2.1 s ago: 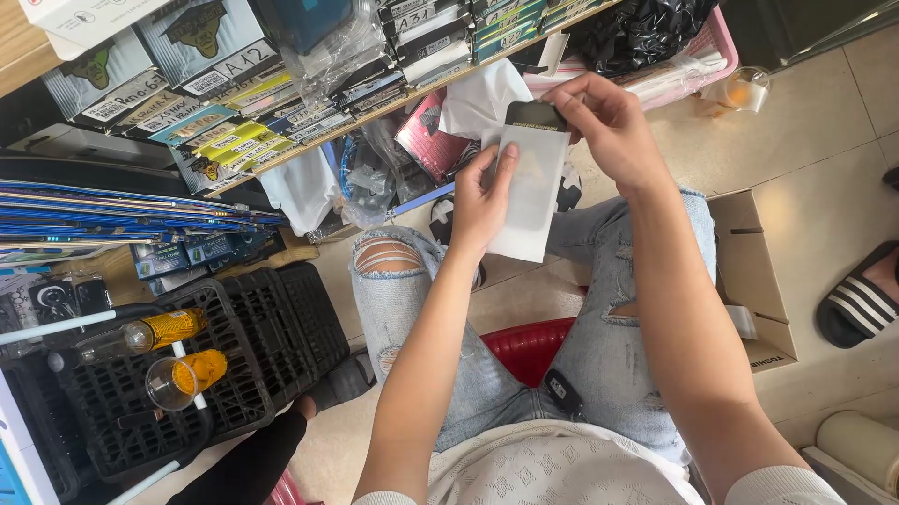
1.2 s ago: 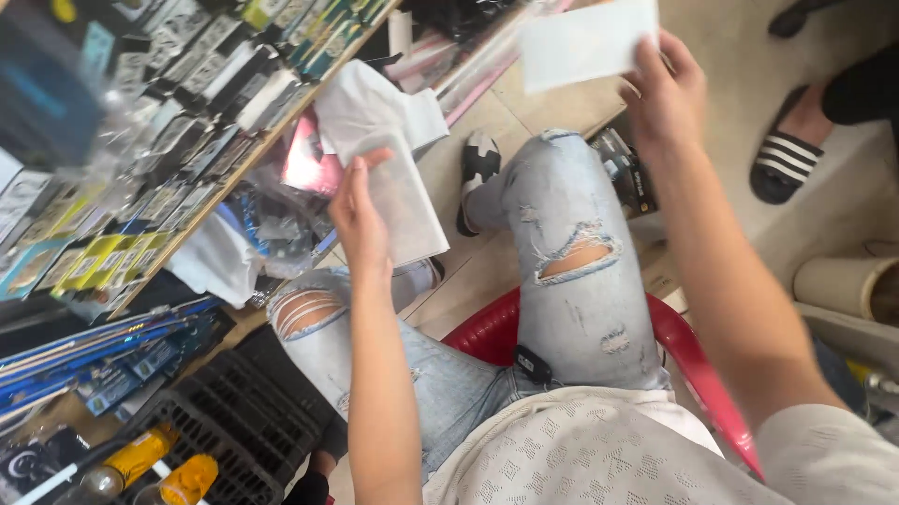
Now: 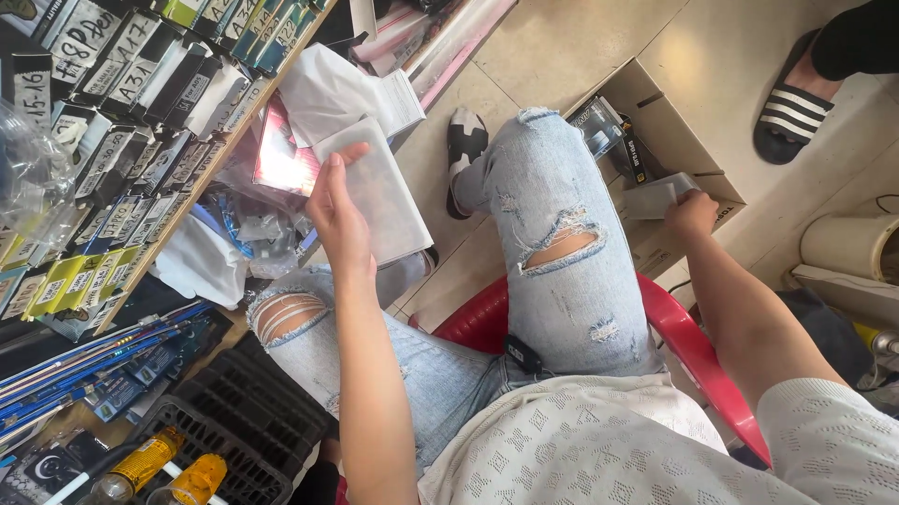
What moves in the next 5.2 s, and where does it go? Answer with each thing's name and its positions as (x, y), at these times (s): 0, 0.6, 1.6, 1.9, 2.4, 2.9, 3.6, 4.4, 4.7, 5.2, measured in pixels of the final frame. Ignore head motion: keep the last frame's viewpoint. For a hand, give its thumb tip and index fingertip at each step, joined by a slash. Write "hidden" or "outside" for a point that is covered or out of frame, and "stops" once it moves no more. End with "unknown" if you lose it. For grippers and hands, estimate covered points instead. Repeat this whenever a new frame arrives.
white translucent sleeve: (659, 198) hidden (585, 269) stops
stack of white sleeves: (377, 194) (359, 206) (300, 231) (309, 230) stops
white translucent sleeve: hidden hidden (317, 200) (321, 203) (334, 202) (330, 203) (337, 202) (344, 197) (337, 203) (326, 207)
left hand: (335, 155)/(364, 144) (327, 177)/(335, 154) (276, 194)/(253, 162) (277, 192)/(273, 161) (292, 184)/(295, 170) (304, 182)/(319, 178) (310, 183)/(322, 181) (308, 183)/(321, 188) (304, 184)/(319, 187) (295, 195)/(318, 178)
right hand: (674, 210)/(679, 202) (630, 123)/(638, 119) (298, 120)/(296, 121) (299, 132)/(299, 131) (301, 119)/(308, 135) (294, 128)/(294, 124) (301, 135)/(314, 141) (334, 106)/(343, 128) (318, 134)/(327, 147) (311, 112)/(318, 122)

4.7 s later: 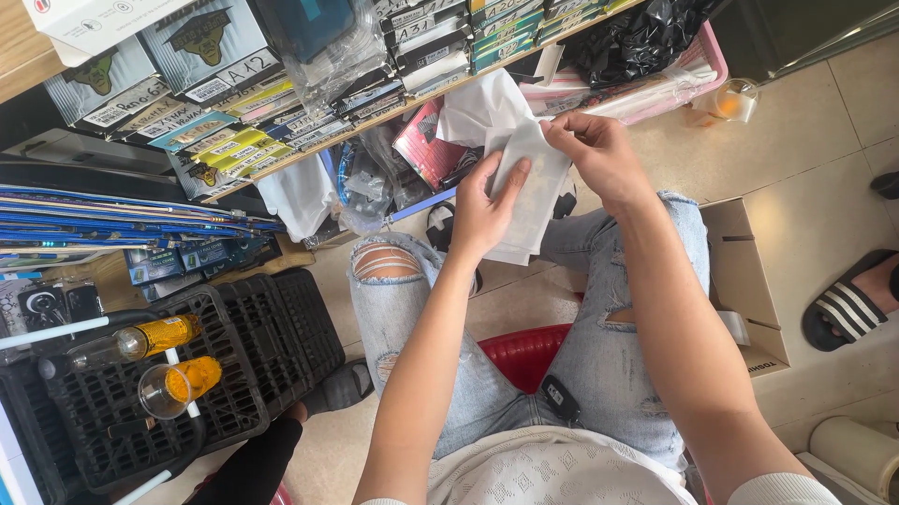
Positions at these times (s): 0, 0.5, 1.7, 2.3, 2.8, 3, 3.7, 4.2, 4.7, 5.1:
white translucent sleeve: (531, 187) (531, 184) (532, 197) (521, 194) (517, 190) (518, 190) (509, 184) (521, 191) (507, 182) (517, 186)
black and gold screen protector: hidden (559, 104) (555, 120) (551, 99) (540, 96) (543, 92) (526, 95) (545, 104) (519, 89) (540, 101)
left hand: (537, 158)/(531, 167) (524, 162)/(530, 160) (524, 163)/(534, 166) (513, 151)/(518, 147) (505, 150)/(513, 149) (503, 155)/(511, 155) (489, 150)/(498, 155) (506, 157)/(515, 146) (489, 153)/(498, 150) (504, 149)/(513, 152)
right hand: (542, 129)/(540, 142) (555, 111)/(551, 120) (574, 94)/(592, 40) (529, 138)/(505, 120) (517, 158)/(499, 117) (515, 159)/(490, 139) (516, 179)/(488, 141) (571, 94)/(595, 31) (512, 166)/(489, 150) (573, 93)/(588, 38)

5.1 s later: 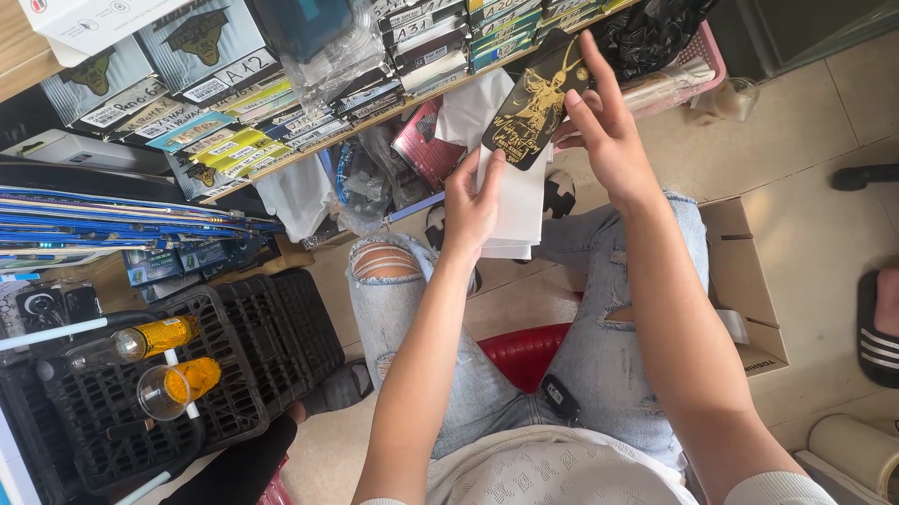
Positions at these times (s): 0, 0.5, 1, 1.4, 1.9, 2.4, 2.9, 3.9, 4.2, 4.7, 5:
black and gold screen protector: (538, 100) (510, 88) (531, 95) (523, 94) (512, 85) (544, 102) (544, 99) (553, 103) (548, 104) (526, 93) (533, 97)
left hand: (502, 148)/(511, 152) (485, 151)/(490, 144) (493, 151)/(502, 141) (485, 148)/(498, 145) (479, 146)/(493, 147) (506, 148)/(515, 153) (501, 153)/(513, 153) (505, 157)/(514, 141) (506, 156)/(516, 147) (488, 148)/(497, 149) (499, 143)/(508, 151)
right hand: (571, 92)/(585, 37) (507, 173)/(485, 151) (555, 113)/(543, 74) (542, 123)/(527, 81) (525, 158)/(493, 158) (577, 89)/(596, 30) (512, 165)/(486, 148) (530, 143)/(507, 114) (573, 92)/(599, 26) (515, 158)/(491, 144) (569, 97)/(581, 40)

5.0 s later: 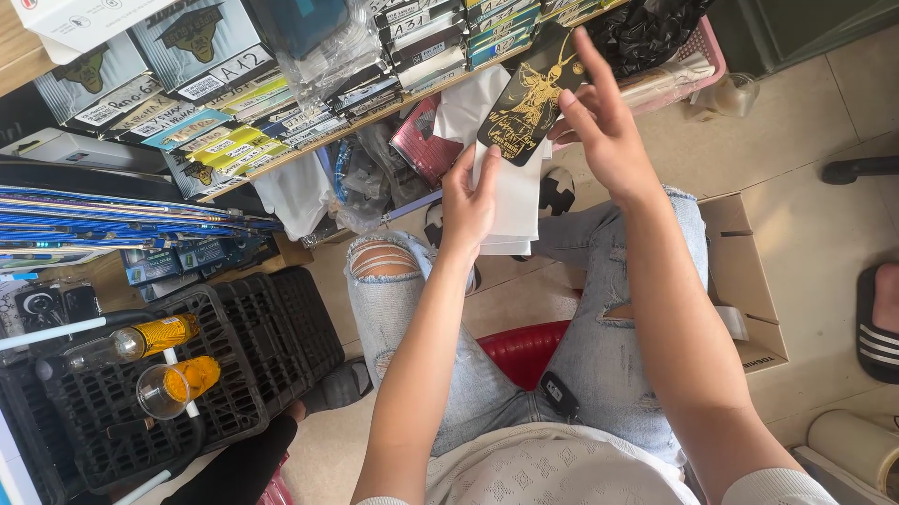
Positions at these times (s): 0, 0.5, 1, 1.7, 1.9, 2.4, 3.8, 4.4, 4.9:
white translucent sleeve: (511, 182) (500, 177) (511, 182) (516, 188) (518, 185) (526, 187) (525, 197) (524, 196) (524, 189)
black and gold screen protector: (532, 94) (509, 87) (532, 94) (548, 95) (548, 96) (554, 94) (553, 100) (536, 119) hidden
left hand: (498, 140)/(507, 148) (480, 146)/(489, 143) (494, 149)/(503, 136) (502, 156)/(509, 146) (504, 151)/(514, 143) (512, 154)/(521, 141) (511, 153)/(526, 157) (510, 155)/(521, 156) (499, 148)/(517, 144)
right hand: (568, 94)/(580, 36) (509, 167)/(486, 146) (560, 102)/(561, 49) (509, 171)/(480, 146) (541, 118)/(525, 81) (564, 96)/(555, 80) (560, 104)/(555, 85) (556, 104)/(547, 98) (535, 138)/(534, 123)

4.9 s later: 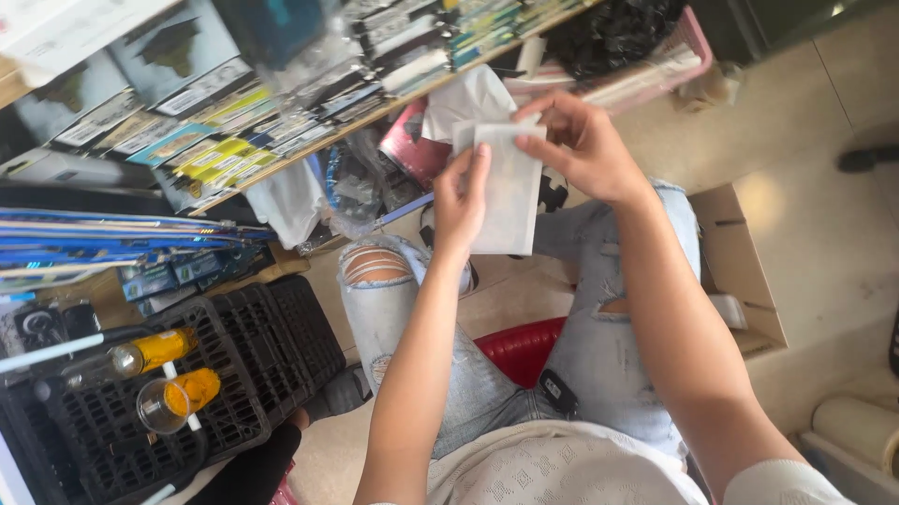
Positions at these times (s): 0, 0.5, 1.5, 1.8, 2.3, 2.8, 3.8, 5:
stack of white sleeves: (485, 185) (500, 184) (525, 184) (520, 185) (499, 188) (479, 188) (487, 200) (487, 201)
white translucent sleeve: (506, 189) (789, 144) (706, 312) (708, 313) (711, 312) stops
white translucent sleeve: hidden hidden hidden hidden hidden (494, 175) (513, 177) (514, 176)
left hand: (482, 149)/(501, 144) (486, 147)/(510, 146) (515, 147)/(534, 150) (508, 146)/(528, 149) (489, 163)/(500, 147) (485, 156)/(473, 135) (494, 157)/(503, 159) (500, 162)/(508, 159)
right hand: (517, 138)/(515, 123) (840, 161)/(842, 156) (720, 326)/(723, 319) (731, 316)/(742, 307) (659, 118)/(655, 112) (508, 123)/(508, 109) (508, 121)/(518, 103) (537, 99)/(525, 128)

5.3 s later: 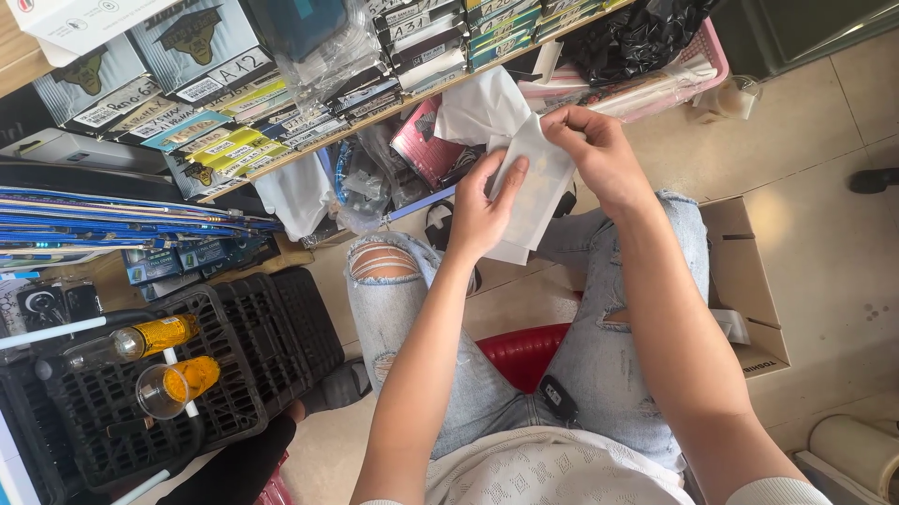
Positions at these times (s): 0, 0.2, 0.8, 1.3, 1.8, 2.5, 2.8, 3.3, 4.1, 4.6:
white translucent sleeve: (534, 182) (533, 184) (536, 182) (536, 182) (531, 183) (535, 183) (523, 179) (530, 190) (515, 184) (518, 183)
black and gold screen protector: hidden hidden (563, 113) (569, 100) (573, 94) (613, 82) (626, 77) (571, 108) (545, 95) (551, 97)
left hand: (531, 161)/(530, 156) (534, 162)/(531, 162) (535, 163)/(536, 163) (530, 162)/(532, 163) (533, 158)/(537, 160) (523, 162)/(532, 166) (510, 156)/(522, 165) (521, 162)/(530, 173) (506, 148)/(516, 154) (511, 144)/(521, 152)
right hand: (539, 125)/(536, 136) (535, 129)/(534, 135) (549, 106)/(546, 122) (553, 96)/(546, 118) (544, 99)/(539, 122) (610, 74)/(592, 77) (622, 71)/(608, 63) (565, 100)/(576, 83) (510, 159)/(488, 128) (528, 133)/(511, 96)

